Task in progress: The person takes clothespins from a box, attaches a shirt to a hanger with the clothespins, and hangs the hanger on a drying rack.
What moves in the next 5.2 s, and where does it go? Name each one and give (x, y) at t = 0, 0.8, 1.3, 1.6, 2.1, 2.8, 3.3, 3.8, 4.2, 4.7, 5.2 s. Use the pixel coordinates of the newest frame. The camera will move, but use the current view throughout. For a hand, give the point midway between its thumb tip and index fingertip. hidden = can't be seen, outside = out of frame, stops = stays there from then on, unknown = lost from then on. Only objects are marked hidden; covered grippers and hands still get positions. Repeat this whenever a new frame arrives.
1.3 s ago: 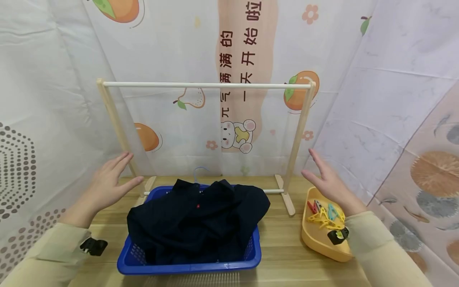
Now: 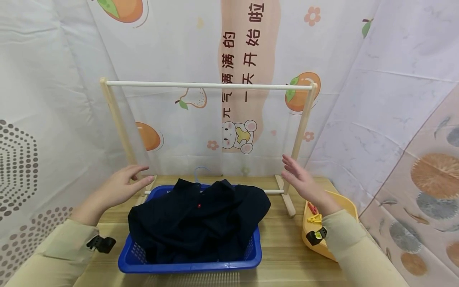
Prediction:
left hand: (146, 173) (151, 183) (153, 189) (153, 194) (148, 208) (146, 211) (145, 213) (145, 210) (145, 210) (145, 208) (147, 203)
right hand: (282, 164) (268, 175) (263, 181) (259, 184) (256, 189) (254, 190) (255, 190) (256, 188) (256, 187) stops

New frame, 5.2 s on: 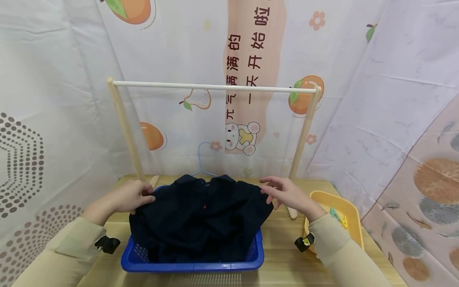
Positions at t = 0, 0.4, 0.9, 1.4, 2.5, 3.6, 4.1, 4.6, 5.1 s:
dark navy shirt on a blue hanger: (202, 219) (203, 217) (204, 214) (205, 212) (205, 209) stops
left hand: (150, 202) (149, 195) (153, 189) (154, 182) (156, 173) (156, 176) stops
right hand: (260, 186) (263, 181) (267, 178) (274, 175) (293, 173) (315, 173) (326, 175) (329, 181) (327, 191)

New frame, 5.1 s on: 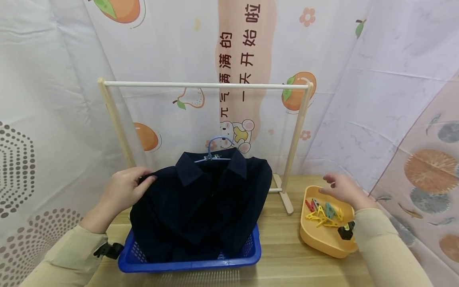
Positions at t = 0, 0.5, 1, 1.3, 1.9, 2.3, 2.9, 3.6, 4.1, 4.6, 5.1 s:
right hand: (321, 186) (321, 193) (322, 197) (322, 200) (320, 207) (319, 213) (324, 215) (322, 218) (325, 222) stops

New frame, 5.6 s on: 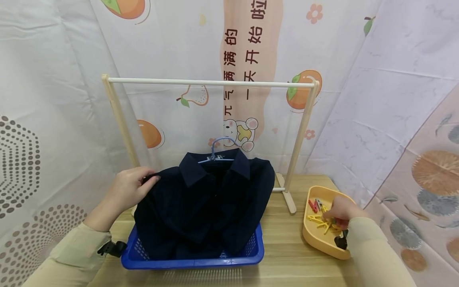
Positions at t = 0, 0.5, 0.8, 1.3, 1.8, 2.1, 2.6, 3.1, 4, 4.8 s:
yellow clothespin: (325, 212) (324, 210) (324, 207) (323, 204) (322, 200) (321, 196) (322, 188) (322, 183) (317, 176) (306, 174)
right hand: (331, 222) (331, 220) (331, 216) (329, 212) (328, 206) (326, 202) (326, 193) (326, 187) (320, 179) (308, 176)

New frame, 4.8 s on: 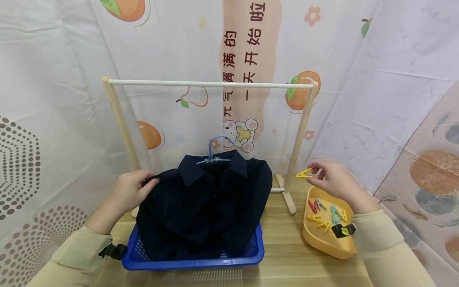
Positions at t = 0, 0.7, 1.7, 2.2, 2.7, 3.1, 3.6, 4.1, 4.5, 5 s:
yellow clothespin: (305, 174) (295, 173) (276, 175) (266, 174) (258, 175) (253, 175) (251, 173) (249, 177) (242, 180) (230, 177)
right hand: (307, 176) (299, 175) (279, 178) (269, 178) (262, 178) (255, 177) (251, 175) (248, 179) (242, 182) (229, 179)

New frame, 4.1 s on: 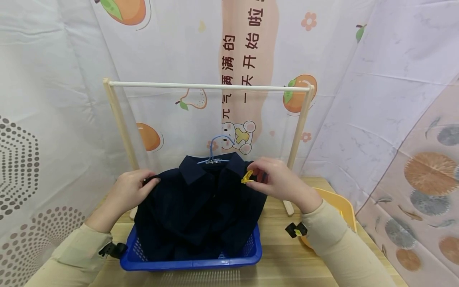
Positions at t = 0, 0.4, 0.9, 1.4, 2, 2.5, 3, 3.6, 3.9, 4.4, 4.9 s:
yellow clothespin: (247, 177) (240, 180) (228, 177) (216, 177) (209, 168) (199, 162) (191, 160) (182, 161) (179, 163) (178, 168) (179, 170)
right hand: (246, 179) (240, 182) (227, 179) (215, 179) (208, 170) (197, 164) (189, 162) (179, 163) (175, 166) (175, 171) (176, 174)

